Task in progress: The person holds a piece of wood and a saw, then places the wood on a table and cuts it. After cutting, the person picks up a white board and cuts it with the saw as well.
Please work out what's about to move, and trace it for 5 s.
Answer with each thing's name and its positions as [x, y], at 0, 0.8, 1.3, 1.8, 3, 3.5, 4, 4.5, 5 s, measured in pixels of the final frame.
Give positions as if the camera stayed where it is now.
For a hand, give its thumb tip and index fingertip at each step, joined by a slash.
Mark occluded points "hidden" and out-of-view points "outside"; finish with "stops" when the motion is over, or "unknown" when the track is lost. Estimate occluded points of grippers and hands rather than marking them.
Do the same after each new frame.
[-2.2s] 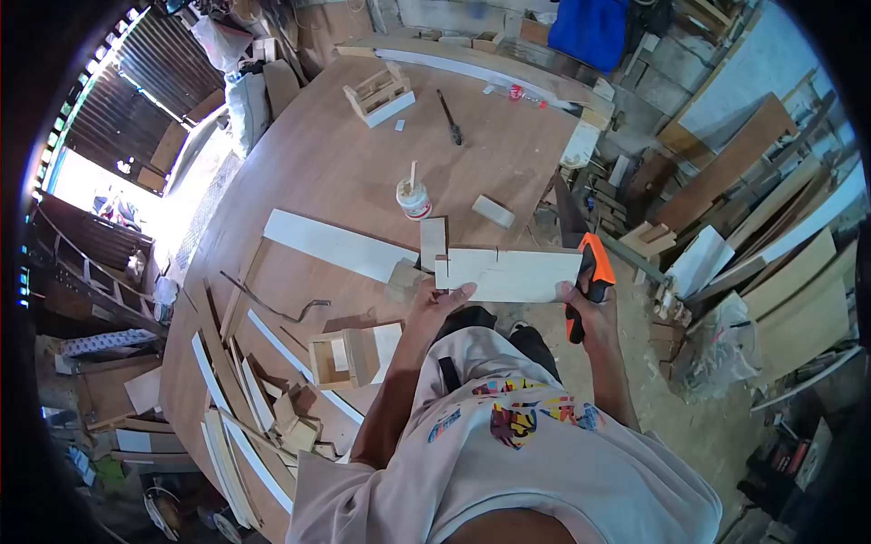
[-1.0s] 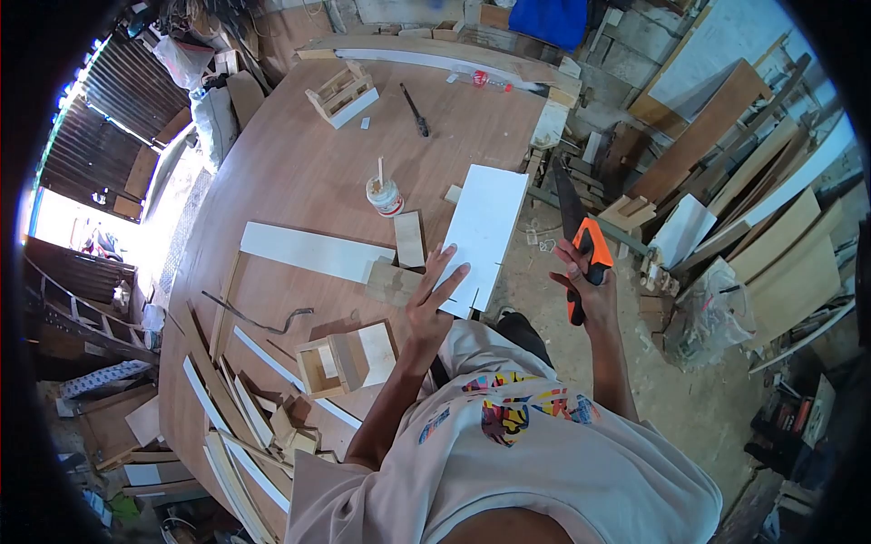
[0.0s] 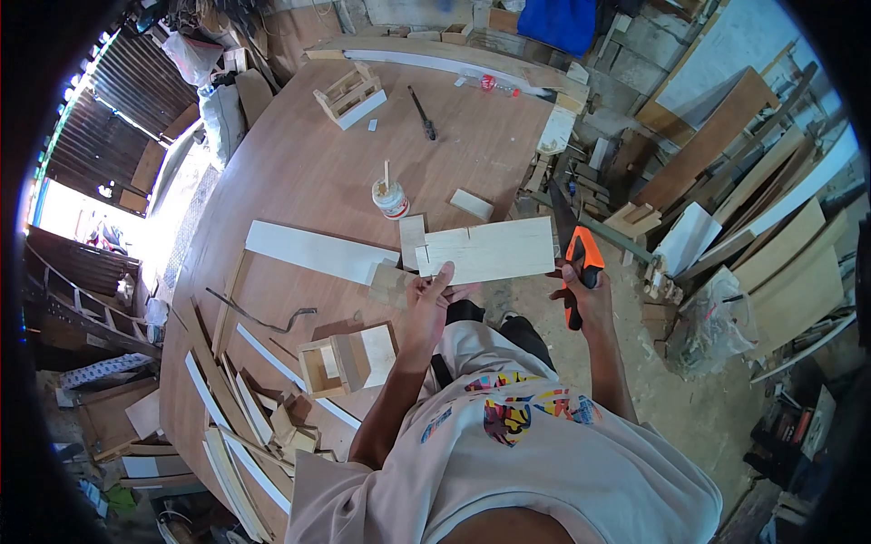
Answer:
hand saw with orange and black handle: [573, 242] [580, 234] [589, 234] [592, 238] [594, 253] [588, 256] [584, 272] [576, 333] [572, 331]
notched pale plywood board: [487, 250] [505, 245] [514, 241] [519, 242] [524, 252] [519, 254] [522, 271] [561, 309] [565, 307]
thin brown plywood piece: [391, 286] [391, 286] [391, 286] [391, 286] [391, 286] [391, 286] [391, 286] [394, 287] [366, 257]
left hand: [445, 267]/[455, 265] [467, 255]/[471, 261] [475, 248]/[482, 253] [479, 248]/[488, 252] [459, 240]/[489, 240] [455, 240]/[475, 236] [464, 262]/[469, 264] [427, 308]/[440, 278] [392, 284]/[397, 245]
right hand: [564, 264]/[563, 258] [566, 260]/[565, 256] [574, 259]/[573, 252] [578, 261]/[576, 256] [578, 276]/[577, 272] [570, 279]/[571, 279] [568, 290]/[573, 291] [581, 324]/[589, 326] [584, 328]/[588, 329]

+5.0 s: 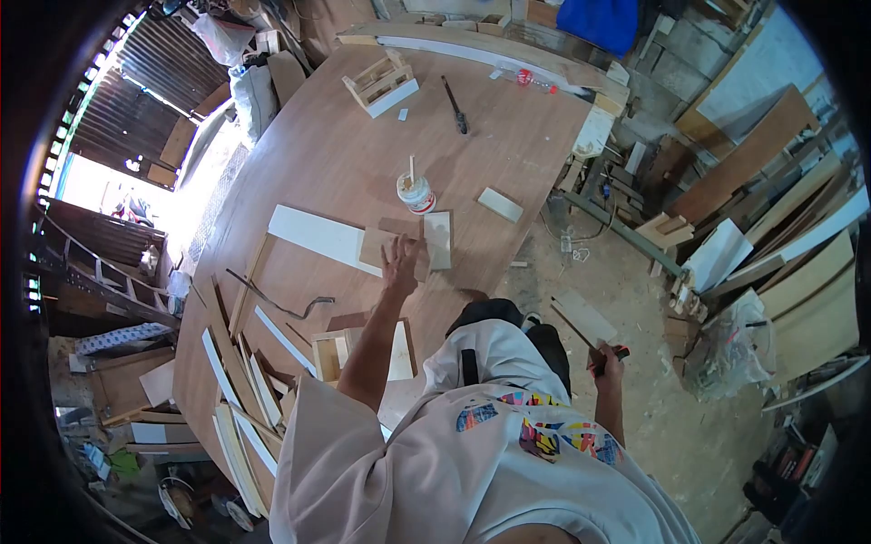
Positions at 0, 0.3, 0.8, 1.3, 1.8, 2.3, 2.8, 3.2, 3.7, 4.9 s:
hand saw with orange and black handle: [591, 345] [593, 316] [571, 314] [593, 330] [574, 314] [551, 318] [542, 330] [546, 326] [565, 338] [508, 311]
notched pale plywood board: [587, 320] [554, 298] [528, 290] [558, 301] [533, 288] [508, 296] [505, 311] [502, 306] [505, 302] [510, 304]
thin brown plywood piece: [386, 252] [368, 250] stops
pale rectangular wood block: [437, 241] [437, 241] [436, 235] [435, 236] [391, 249] stops
left hand: [412, 280]/[420, 241] [390, 269]/[398, 241] [454, 261]/[433, 243] [446, 262]/[421, 245] [403, 265]/[382, 246] [488, 271]/[488, 268] stops
right hand: [603, 344]/[607, 345] [584, 323]/[592, 324] [558, 312]/[564, 310] [584, 326]/[588, 327] [562, 311]/[568, 310] [534, 317]/[539, 317] [524, 331]/[529, 335] [528, 323]/[531, 326] [538, 351]/[543, 353] [476, 348]/[484, 345]

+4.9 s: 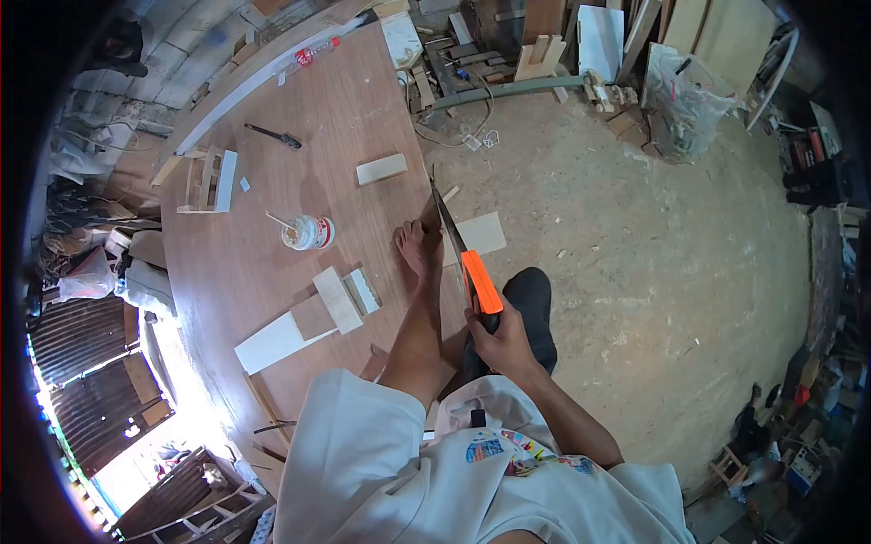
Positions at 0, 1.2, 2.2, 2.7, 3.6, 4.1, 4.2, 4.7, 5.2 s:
hand saw with orange and black handle: [465, 256] [445, 232] [445, 228] [447, 229] [453, 234] [447, 234] [449, 233] [455, 230] [453, 222]
right hand: [470, 314]/[474, 305] [446, 279]/[453, 274] [446, 274]/[452, 269] [444, 290]/[446, 267] [450, 301]/[454, 283] [443, 297]/[448, 280] [447, 292]/[454, 280] [458, 276]/[464, 270] [456, 267]/[461, 261]

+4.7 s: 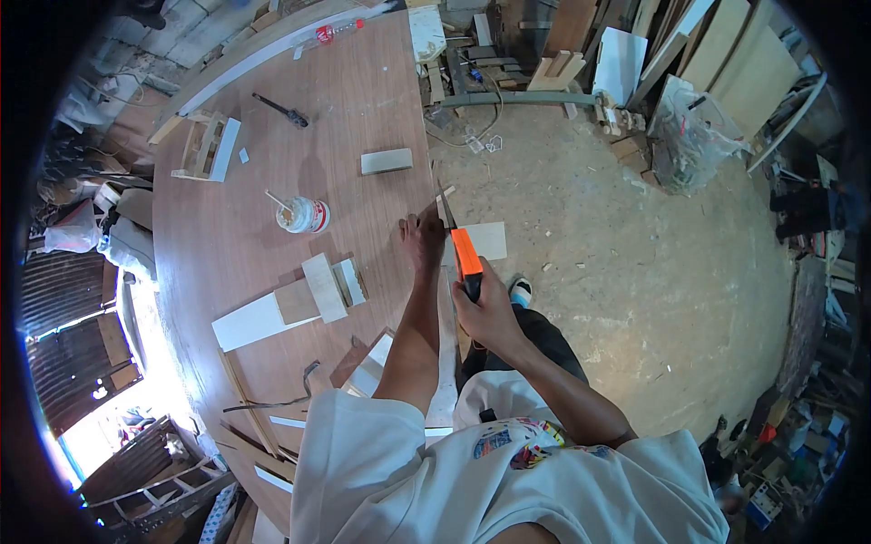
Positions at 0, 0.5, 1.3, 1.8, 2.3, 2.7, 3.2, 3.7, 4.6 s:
hand saw with orange and black handle: [459, 237] [458, 228] [459, 222] [453, 218] [456, 216] [450, 222] [452, 214] [455, 213] [466, 212]
notched pale plywood board: [474, 241] [475, 237] [481, 235] [476, 235] [480, 237] [473, 234] [479, 235] [486, 238] [452, 247]
right hand: [456, 283]/[462, 278] [455, 274]/[460, 268] [457, 258]/[460, 249] [451, 256]/[455, 249] [453, 254]/[455, 248] [450, 267]/[454, 260] [449, 254]/[454, 247] [449, 254]/[456, 246] [458, 224]/[464, 219]

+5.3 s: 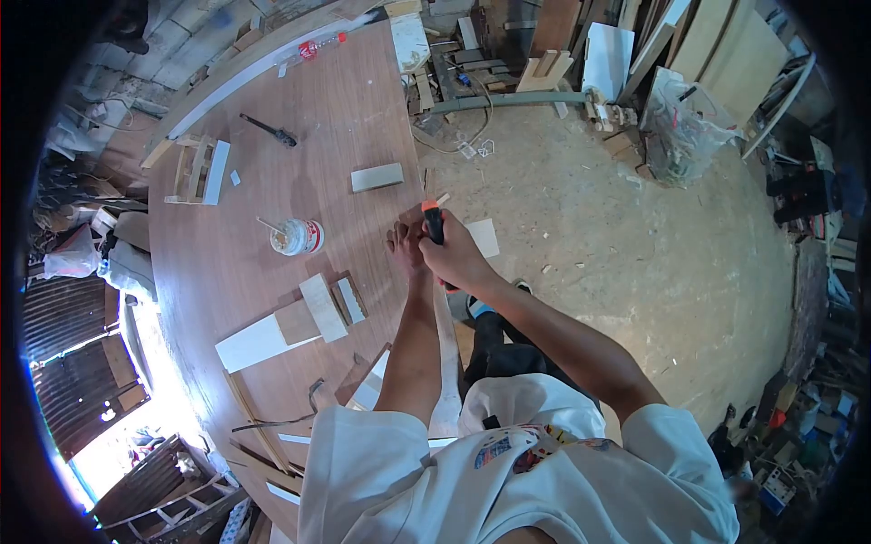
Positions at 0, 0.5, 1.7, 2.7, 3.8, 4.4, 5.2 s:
hand saw with orange and black handle: [431, 218] [452, 294] [460, 261] [449, 254] [447, 248] [445, 240] [447, 236]
notched pale plywood board: [475, 239] [458, 245] stops
right hand: [425, 236]/[429, 230] [447, 343]/[454, 339] [461, 321]/[466, 309] [446, 312]/[452, 302] [444, 303]/[451, 299] [442, 292]/[449, 289] [445, 286]/[453, 276]

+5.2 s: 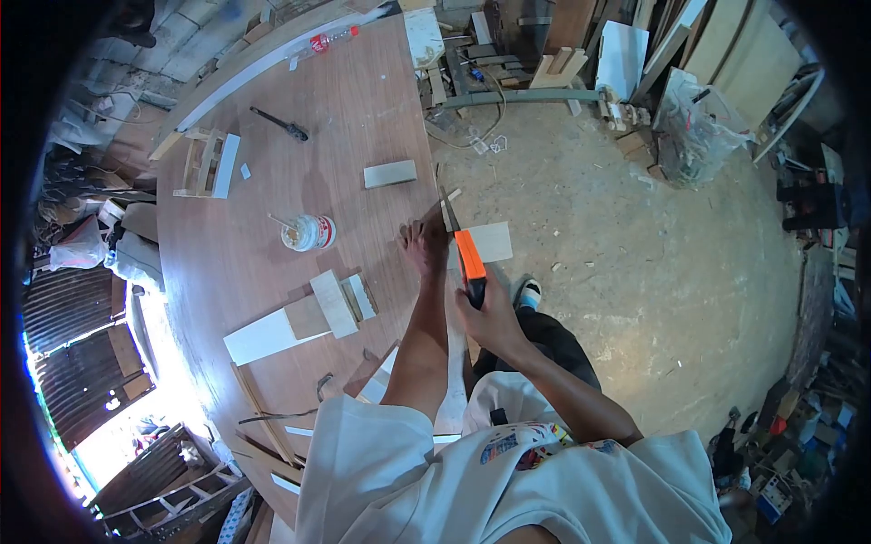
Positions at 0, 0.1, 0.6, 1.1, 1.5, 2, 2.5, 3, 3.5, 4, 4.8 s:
hand saw with orange and black handle: [461, 238] [463, 241] [466, 249] [467, 245] [466, 254] [467, 267] [451, 275] [450, 273] [451, 271] [452, 270] [457, 276]
notched pale plywood board: [478, 243] [478, 243] [480, 245] [481, 242] [482, 252] [479, 265] [458, 288] stops
small wooden box assembly with white panel: [378, 381] [378, 381] [378, 381] [378, 381] [378, 381] [378, 381] [378, 381] [382, 412] [370, 419] [362, 411] [345, 408]
left hand: [438, 227]/[432, 223] [436, 226]/[430, 222] [430, 224]/[428, 229] [430, 218]/[427, 219] [432, 223]/[429, 227] [435, 234]/[427, 225] [434, 345]/[433, 323] [434, 388]/[429, 354] [375, 375]/[379, 357] [344, 379]/[354, 360] [423, 273]/[424, 267]
right hand: [458, 289]/[467, 278] [459, 294]/[468, 282] [464, 304]/[474, 293] [468, 301]/[472, 286] [466, 309]/[472, 293] [463, 306]/[470, 295] [446, 311]/[453, 302] [447, 314]/[453, 296] [448, 312]/[454, 296] [447, 311]/[453, 296] [453, 314]/[458, 305]

